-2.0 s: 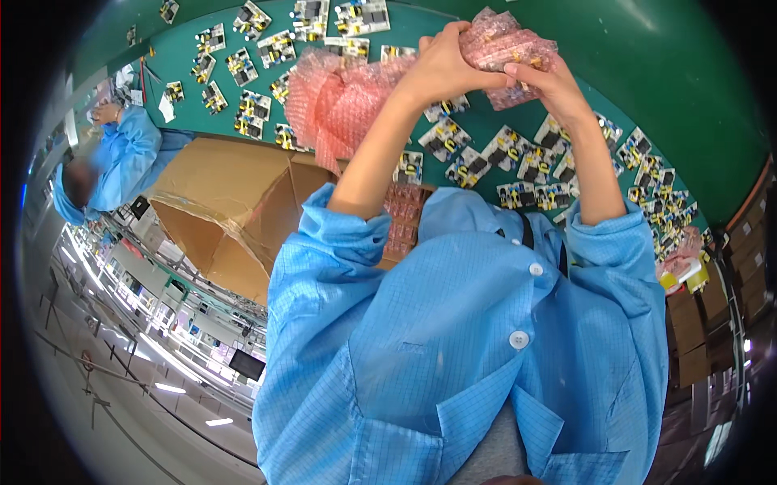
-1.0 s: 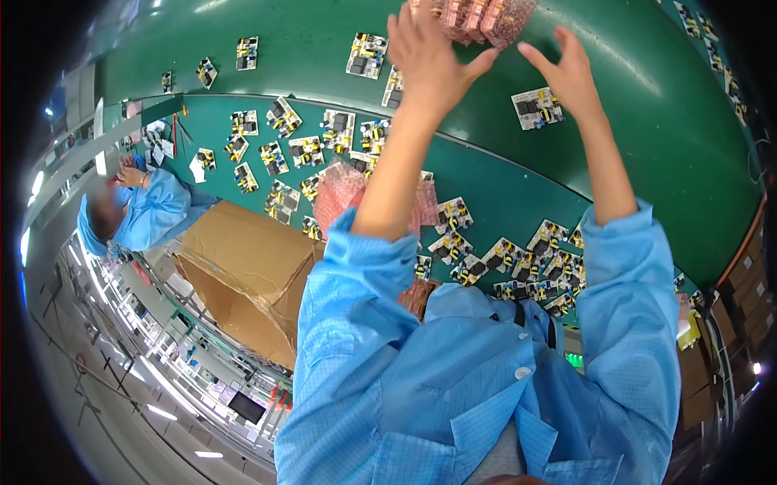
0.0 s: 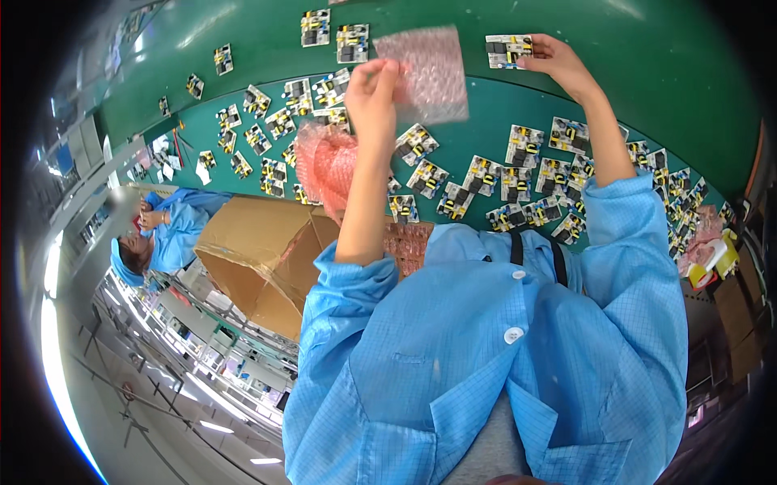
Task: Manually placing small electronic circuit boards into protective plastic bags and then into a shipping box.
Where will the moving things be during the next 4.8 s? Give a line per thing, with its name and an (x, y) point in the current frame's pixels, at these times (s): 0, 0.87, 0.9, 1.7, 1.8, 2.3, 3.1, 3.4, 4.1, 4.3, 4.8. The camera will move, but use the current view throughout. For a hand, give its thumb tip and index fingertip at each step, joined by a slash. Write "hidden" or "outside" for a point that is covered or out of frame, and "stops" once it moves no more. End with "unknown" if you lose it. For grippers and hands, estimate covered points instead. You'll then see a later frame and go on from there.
pink bubble bag: (422, 75) (474, 1) (479, 0) (506, 43) (511, 45) (529, 48) (528, 130) (489, 194) (394, 291) (392, 292) (397, 275)
small circuit board: (510, 51) (561, 69) (564, 70) (553, 47) (554, 52) (554, 53) (540, 139) (492, 211) (393, 308) (389, 310) (390, 295)
left hand: (391, 64)/(387, 65) (483, 21)/(472, 2) (477, 18)/(471, 3) (515, 50)/(513, 48) (518, 54)/(518, 48) (531, 58)/(533, 48) (531, 133)/(534, 124) (461, 194)/(457, 173) (413, 291)/(413, 266) (394, 285)/(411, 259) (364, 286)/(404, 259)
right hand: (519, 60)/(519, 40) (576, 88)/(576, 69) (576, 88)/(577, 69) (569, 63)/(569, 41) (571, 68)/(569, 45) (570, 68)/(570, 56) (552, 137)/(551, 123) (518, 190)/(518, 161) (425, 304)/(416, 281) (417, 311)/(412, 293) (424, 288)/(427, 268)

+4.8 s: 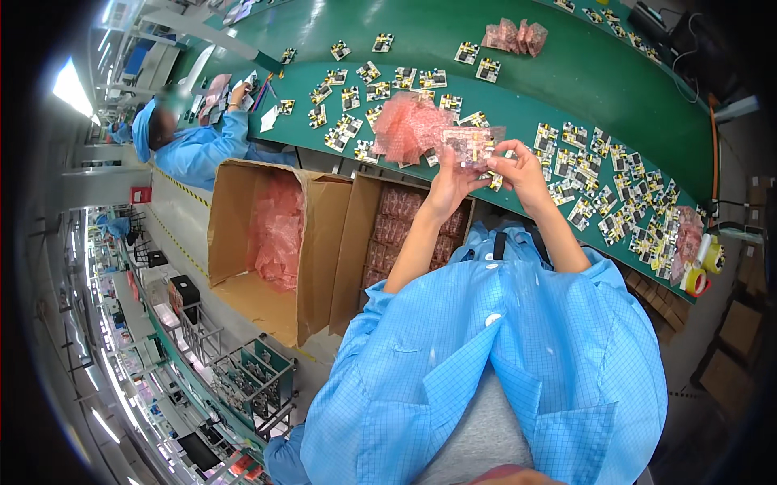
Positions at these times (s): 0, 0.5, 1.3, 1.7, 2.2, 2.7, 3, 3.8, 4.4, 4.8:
bundle of circuit boards in pink bubble bags: (515, 38) (515, 38) (515, 38) (527, 41) (524, 46) (555, 79) (529, 136) (463, 322) (445, 344) (396, 313)
pink bubble bag: (471, 148) (498, 130) (524, 55) hidden hidden hidden hidden hidden hidden hidden
small circuit board: (469, 147) (496, 130) (522, 56) hidden hidden hidden hidden hidden hidden hidden
left hand: (443, 145)/(478, 142) (504, 133)/(475, 112) (525, 66)/(513, 45) (519, 38)/(515, 38) (511, 45)/(509, 51) (530, 78)/(532, 80) (520, 153)/(520, 143) (460, 340)/(449, 308) (453, 361)/(431, 340) (395, 317)/(382, 312)
right hand: (492, 159)/(494, 151) (520, 130)/(523, 133) (544, 55)/(544, 58) (541, 35)/(535, 33) (535, 39)/(529, 36) (584, 89)/(577, 83) (538, 149)/(539, 140) (478, 332)/(483, 285) (461, 348)/(451, 311) (400, 310)/(404, 303)

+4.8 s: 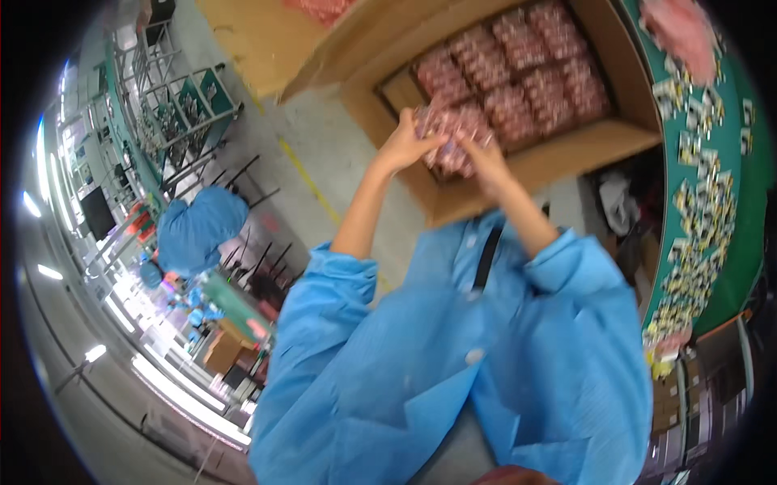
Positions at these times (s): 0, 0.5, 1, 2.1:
bundle of circuit boards in pink bubble bags: (453, 136) (412, 107) (413, 103) (408, 95)
cardboard shipping box with dividers: (500, 87) (500, 87) (500, 87) (482, 86)
left hand: (447, 139)/(422, 116) (402, 110)/(392, 83) (403, 98)/(399, 80) (389, 164)/(383, 176)
right hand: (459, 135)/(461, 127) (415, 116)/(428, 120) (433, 124)/(431, 122) (609, 60)/(618, 63)

